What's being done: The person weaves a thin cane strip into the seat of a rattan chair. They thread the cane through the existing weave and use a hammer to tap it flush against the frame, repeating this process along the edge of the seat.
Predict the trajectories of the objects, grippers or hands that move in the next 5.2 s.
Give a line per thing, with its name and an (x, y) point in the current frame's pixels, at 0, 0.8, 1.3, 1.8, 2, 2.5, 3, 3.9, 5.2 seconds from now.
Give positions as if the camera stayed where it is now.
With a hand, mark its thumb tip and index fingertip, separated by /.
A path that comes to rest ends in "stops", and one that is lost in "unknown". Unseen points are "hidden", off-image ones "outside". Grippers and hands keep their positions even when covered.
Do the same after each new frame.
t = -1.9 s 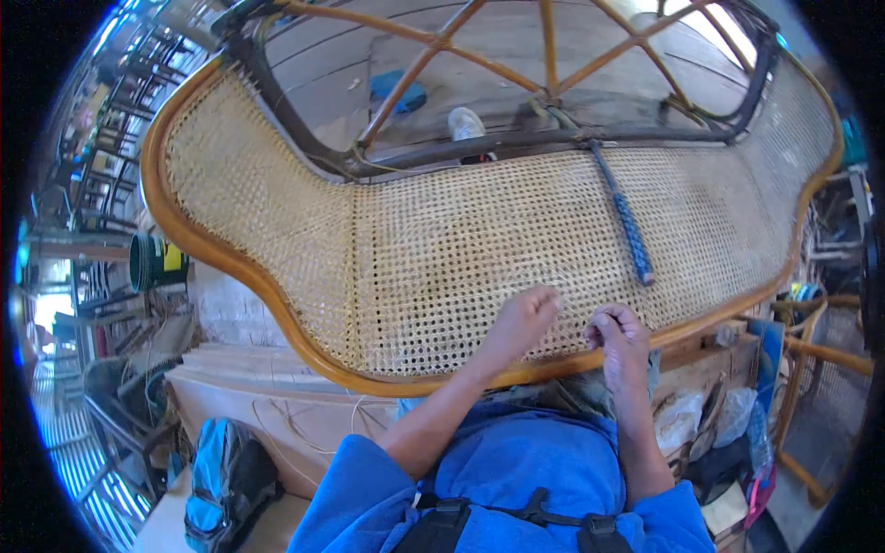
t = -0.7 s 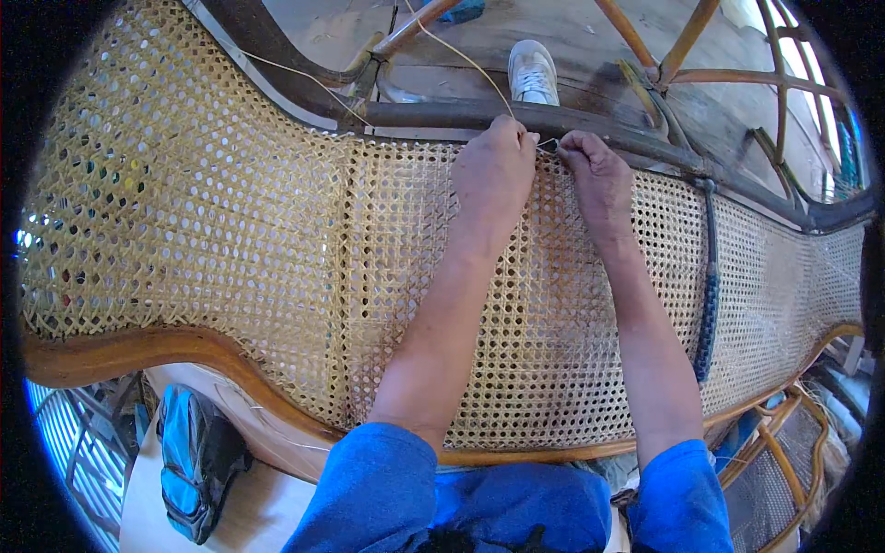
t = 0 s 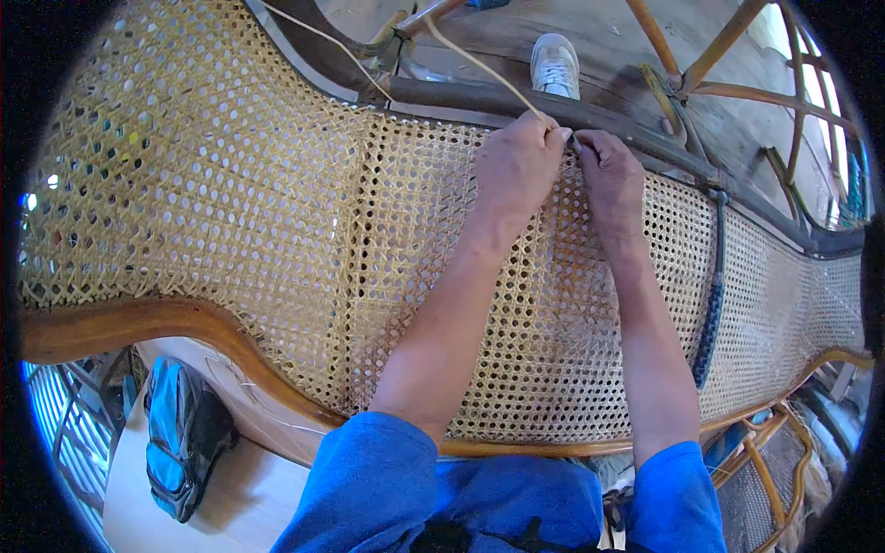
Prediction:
hammer with blue grip: (716, 285) (716, 285) (718, 284) (664, 260) (655, 252) (645, 241) (629, 247) (695, 269) (695, 269)
thin cane strip: (484, 66) (498, 64) (502, 44) (513, 48) (523, 55) (533, 63) (528, 60) (454, 109) (454, 109)
left hand: (565, 132)/(550, 131) (567, 134)/(551, 129) (560, 129)/(545, 128) (562, 134)/(548, 128) (560, 136)/(545, 131) (561, 135)/(545, 129) (558, 134)/(545, 130) (503, 128)/(588, 158) (610, 181)/(612, 195)
right hand: (580, 146)/(579, 133) (592, 151)/(579, 139) (717, 288)/(729, 284) (656, 288)/(667, 266) (640, 269)/(654, 259) (633, 255)/(641, 251) (622, 265)/(633, 256) (660, 242)/(661, 228) (629, 179)/(622, 170)

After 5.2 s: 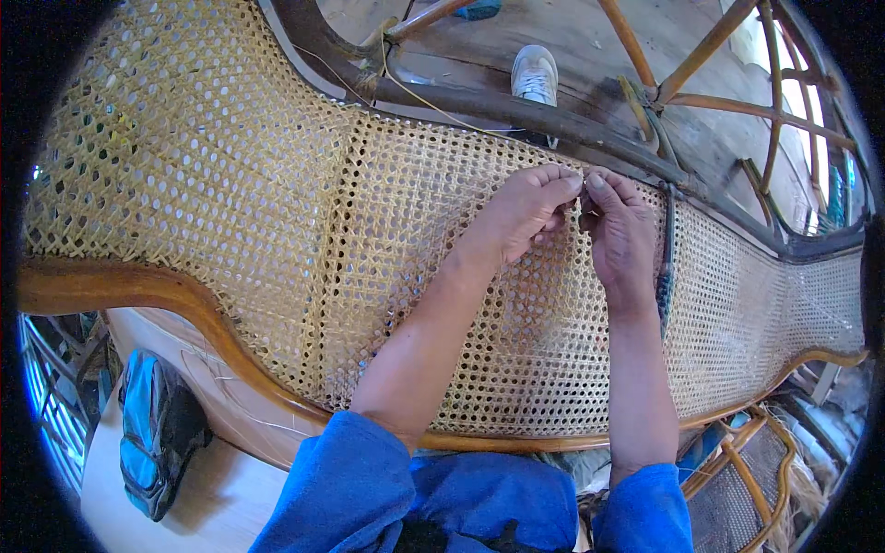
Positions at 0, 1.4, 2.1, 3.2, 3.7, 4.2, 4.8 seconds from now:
thin cane strip: (436, 109) (480, 58) (477, 59) (490, 69) (492, 74) (470, 64) (471, 51)
left hand: (578, 179)/(580, 194) (524, 127)/(512, 128) (528, 129)/(515, 130) (536, 137)/(525, 133) (530, 131)/(520, 131) (525, 131)/(513, 130) (524, 125)/(511, 125)
right hand: (596, 178)/(590, 170) (549, 145)/(549, 136) (549, 140)/(552, 132) (554, 152)/(542, 140) (549, 143)/(541, 139) (558, 139)/(554, 125) (652, 277)/(664, 264)

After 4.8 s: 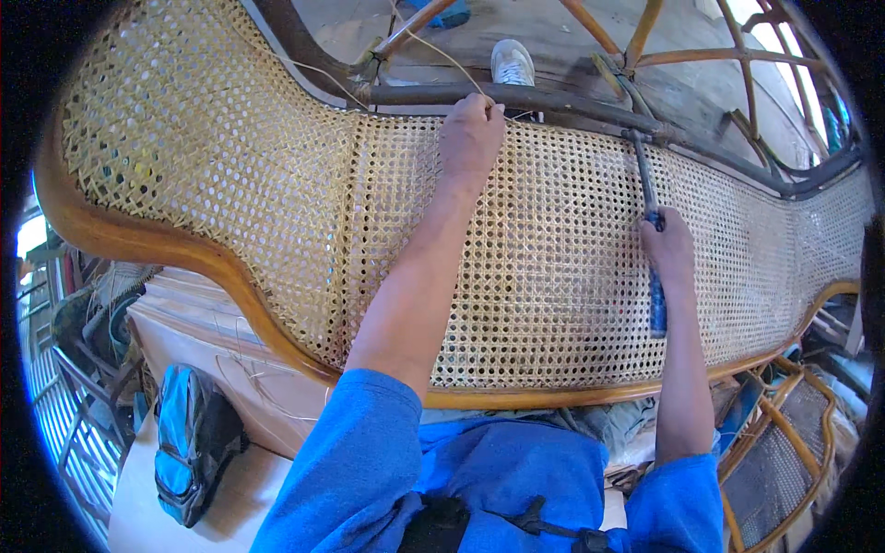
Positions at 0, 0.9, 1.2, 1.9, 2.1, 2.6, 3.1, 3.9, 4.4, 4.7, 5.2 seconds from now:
hammer with blue grip: (654, 224) (573, 187) (566, 196) (617, 223) (654, 237) (662, 225) stops
thin cane strip: (442, 53) (467, 59) (463, 58) (431, 48) (412, 101) (441, 102) stops
left hand: (500, 106)/(490, 109) (502, 110)/(492, 113) (503, 111)/(491, 113) (498, 112)/(488, 113) (479, 122)/(479, 139) (555, 258)/(563, 229) (582, 277)/(594, 269) (580, 295)/(577, 286) (579, 294)/(579, 291) (582, 294)/(581, 289) (549, 230)/(546, 222)
right hand: (647, 224)/(658, 212) (572, 178)/(576, 205) (560, 192)/(570, 212) (608, 224)/(616, 229) (649, 249)/(663, 242) (576, 285)/(582, 268) (567, 292)/(569, 281) (596, 285)/(589, 282) (598, 293)/(593, 293) (595, 292)/(593, 283) (598, 293)/(595, 290)

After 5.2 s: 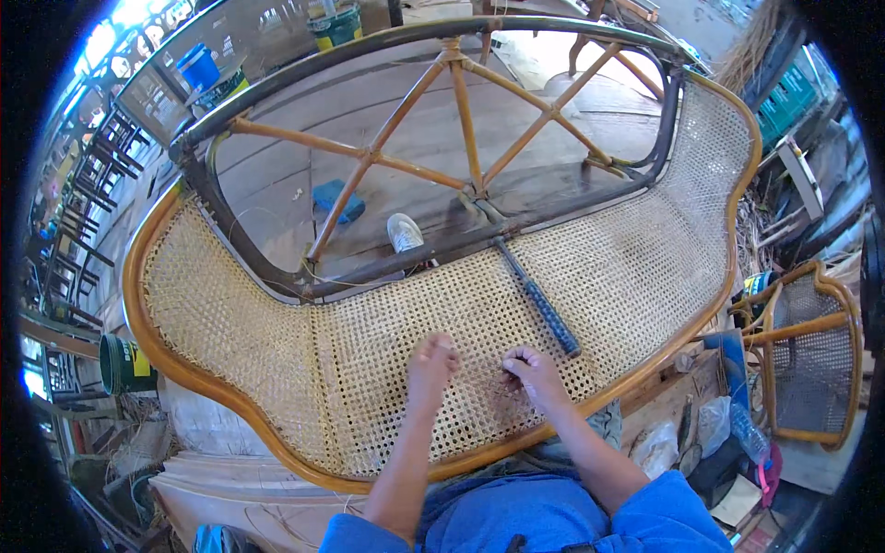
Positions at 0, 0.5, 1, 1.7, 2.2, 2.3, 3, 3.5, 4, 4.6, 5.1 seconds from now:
hammer with blue grip: (532, 292) (532, 292) (532, 292) (532, 292) (532, 292) (532, 292) (532, 292) (532, 292) (532, 292) (521, 282) (464, 304)
thin cane strip: (353, 283) (328, 280) (337, 249) (338, 253) (340, 257) (339, 255) (338, 262) (338, 263) (346, 259) (338, 263) (345, 263)
left hand: (448, 338)/(448, 335) (369, 286)/(371, 284) (385, 277)/(380, 277) (385, 277)/(381, 278) (387, 278)/(383, 279) stops
right hand: (506, 363)/(504, 362) (444, 291)/(444, 290) (410, 277)/(410, 272) (407, 278)/(404, 274) (407, 277)/(405, 276) (405, 276)/(404, 277) (407, 277)/(403, 272) (409, 281)/(402, 279) (407, 279)/(405, 279) (520, 300)/(524, 288) (456, 316)/(467, 308)

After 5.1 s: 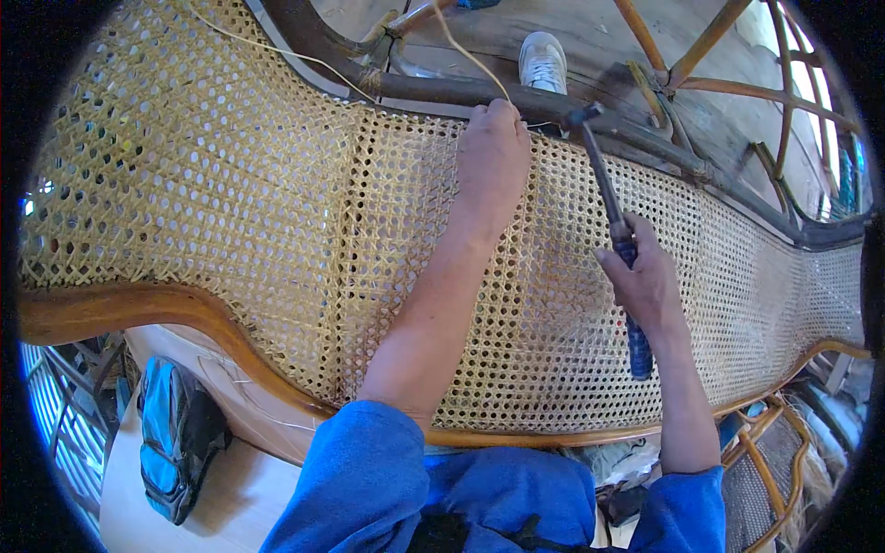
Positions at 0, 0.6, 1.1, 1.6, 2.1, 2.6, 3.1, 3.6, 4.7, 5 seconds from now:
hammer with blue grip: (622, 238) (615, 223) (617, 229) (598, 236) (613, 227) (608, 240) (651, 289) (617, 236) (599, 236) (609, 231)
thin cane strip: (470, 58) (470, 57) (472, 55) (471, 56) (474, 52) (466, 53) (452, 97) stops
left hand: (520, 125)/(512, 120) (519, 122)/(511, 115) (519, 120)/(511, 118) (524, 122)/(513, 118) (522, 120)/(513, 114) (517, 120)/(508, 107) (557, 164)/(550, 142) (539, 186)/(541, 166) stops
right hand: (604, 248)/(618, 240) (599, 233)/(614, 233) (599, 234)/(605, 241) (586, 245)/(599, 239) (589, 240)/(601, 239) (586, 240)/(598, 238) (625, 286)/(626, 276) (600, 230)/(598, 241) (583, 229)/(594, 236) (588, 228)/(596, 238)

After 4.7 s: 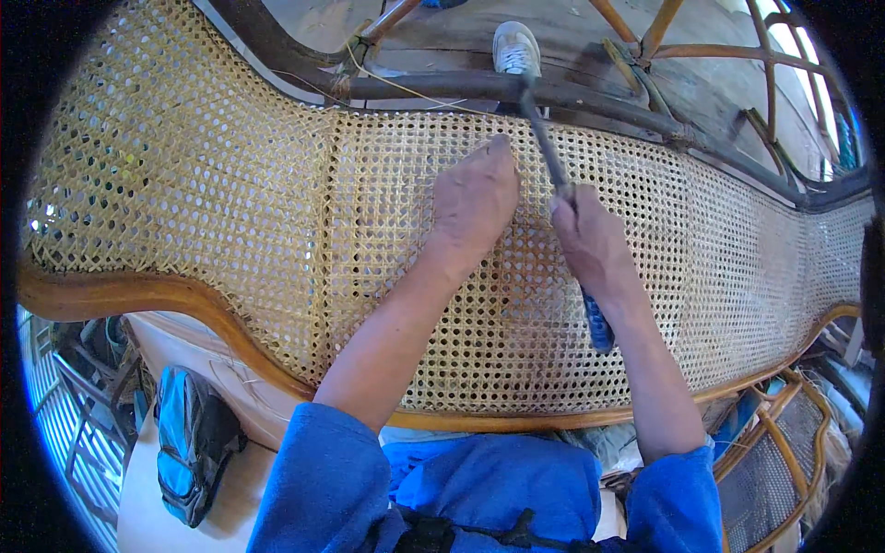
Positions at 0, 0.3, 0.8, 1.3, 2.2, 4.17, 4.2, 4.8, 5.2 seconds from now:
hammer with blue grip: (568, 205) (577, 198) (597, 210) (583, 219) (600, 212) (695, 271) stops
left hand: (506, 164)/(504, 143) (509, 165)/(507, 143) (508, 152)/(499, 121) (507, 152)/(497, 131) (508, 150)/(498, 125) (537, 281)/(535, 235) (538, 281)/(535, 236) (558, 294)/(555, 247) (566, 301)/(564, 257)
right hand: (555, 201)/(571, 209) (559, 199)/(573, 211) (583, 205)/(588, 212) (571, 211)/(585, 221) (580, 213)/(591, 222) (678, 452)/(671, 448) (665, 460)/(658, 459) (626, 430)/(630, 425) (639, 435)/(639, 433)

